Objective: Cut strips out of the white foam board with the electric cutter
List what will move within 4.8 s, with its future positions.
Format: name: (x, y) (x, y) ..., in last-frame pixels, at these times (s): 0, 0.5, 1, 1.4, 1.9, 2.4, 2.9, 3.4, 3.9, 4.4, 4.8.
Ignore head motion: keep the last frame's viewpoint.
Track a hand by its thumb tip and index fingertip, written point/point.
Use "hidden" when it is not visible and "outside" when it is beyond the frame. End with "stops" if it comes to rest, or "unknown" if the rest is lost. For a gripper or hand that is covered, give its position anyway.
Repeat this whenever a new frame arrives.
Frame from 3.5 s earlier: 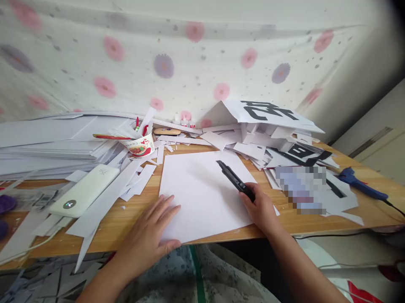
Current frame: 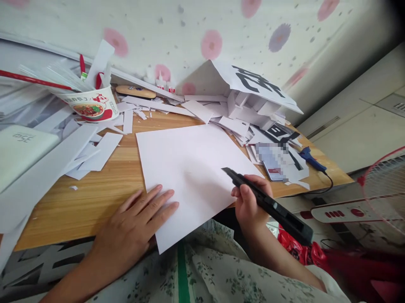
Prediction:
black handheld electric cutter: (256, 223) (269, 221) (266, 221) (269, 220) (223, 212) (212, 205) (208, 207) (205, 213) (206, 220) (213, 235) (220, 247)
left hand: (161, 228)/(177, 205) (161, 215)/(184, 197) (163, 211)/(184, 199) (163, 213)/(187, 206) (158, 210)/(173, 195) (158, 210)/(173, 195) stops

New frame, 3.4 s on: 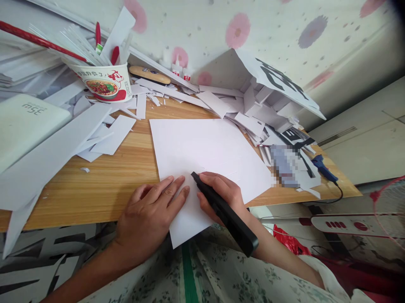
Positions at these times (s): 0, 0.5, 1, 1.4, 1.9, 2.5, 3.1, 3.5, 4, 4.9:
white foam board sheet: (204, 165) (202, 167) (202, 166) (201, 167) (201, 168) (206, 170) (212, 171) (211, 171) (209, 169) (205, 165)
black handheld electric cutter: (225, 212) (226, 219) (234, 236) (242, 250) (254, 271) outside (298, 299) (298, 282) (313, 274) (275, 211)
left hand: (175, 201)/(187, 189) (176, 200)/(187, 188) (177, 200)/(187, 188) (176, 201)/(188, 190) (174, 200)/(188, 188) (172, 200)/(187, 187) (165, 207)/(194, 194) (169, 206)/(195, 194) unknown
right hand: (202, 194)/(198, 180) (204, 200)/(198, 186) (211, 213)/(204, 199) (215, 224)/(208, 209) (221, 237)/(213, 220) (233, 261)/(227, 247) (246, 269)/(252, 247) (252, 266)/(253, 239) (273, 263)/(265, 230) (248, 211)/(241, 195)

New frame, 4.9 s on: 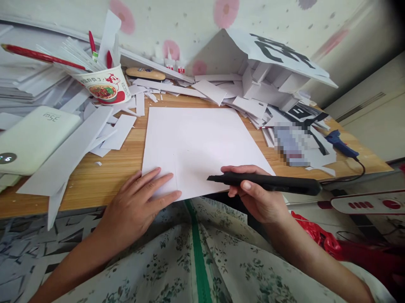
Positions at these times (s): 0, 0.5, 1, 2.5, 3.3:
black handheld electric cutter: (266, 182) (222, 169) (219, 171) (226, 172) (242, 168)
right hand: (239, 185)/(233, 172) (199, 184)/(191, 172) (197, 188)/(189, 176) (209, 189)/(196, 180) (226, 186)/(213, 177)

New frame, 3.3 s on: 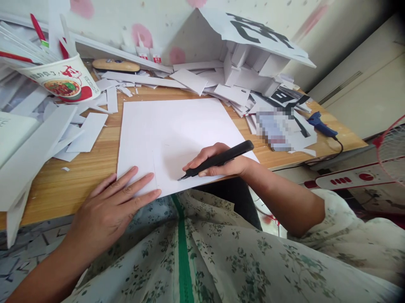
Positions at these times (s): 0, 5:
white foam board sheet: (178, 141) (174, 151)
black handheld electric cutter: (218, 159) (272, 186)
left hand: (135, 203)/(158, 193) (136, 213)/(155, 187)
right hand: (202, 179)/(189, 171) (275, 171)/(271, 170)

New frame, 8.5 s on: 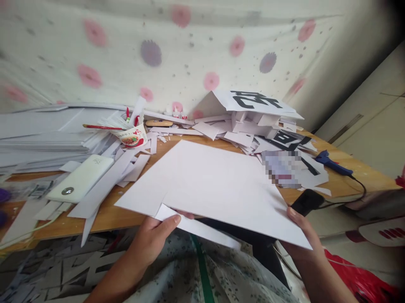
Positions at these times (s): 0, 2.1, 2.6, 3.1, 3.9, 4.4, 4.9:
white foam board sheet: (212, 187) hidden (204, 191) (203, 189) (203, 188) (205, 182) (206, 183)
black handheld electric cutter: (302, 206) hidden (271, 188) (270, 194) (269, 201) (264, 199) (256, 203)
narrow white foam strip: (199, 229) (175, 232) (167, 234) (186, 221) (179, 229) (187, 220) (184, 217)
left hand: (181, 212)/(185, 211) (126, 204)/(146, 219) (98, 219)/(127, 216) (120, 198)/(130, 199) (135, 203)/(141, 200) (143, 196)/(150, 194) (145, 198)/(155, 198)

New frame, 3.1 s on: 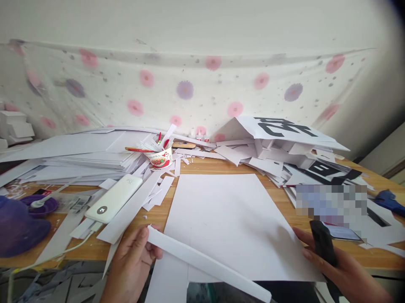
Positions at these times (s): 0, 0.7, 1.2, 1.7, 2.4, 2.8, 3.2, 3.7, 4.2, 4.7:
white foam board sheet: (228, 224) (227, 221) (229, 214) (229, 214) (228, 213) (227, 212) (226, 211) (229, 212) (227, 211) (225, 212)
black handheld electric cutter: (321, 247) (319, 257) (310, 251) (297, 253) (296, 253) (295, 254) (294, 253) (295, 253) (298, 254) (298, 255)
narrow white foam strip: (209, 264) (200, 273) (210, 262) (206, 257) (210, 259) (209, 259) (181, 205) (181, 171) stops
left hand: (150, 229)/(157, 228) (162, 235)/(165, 229) (170, 228)/(175, 224) (171, 229)/(179, 229) (172, 231)/(179, 232) (171, 232)/(176, 233) (127, 212)/(128, 213) (175, 233)/(180, 220) (185, 241)/(191, 228) (186, 243)/(192, 228)

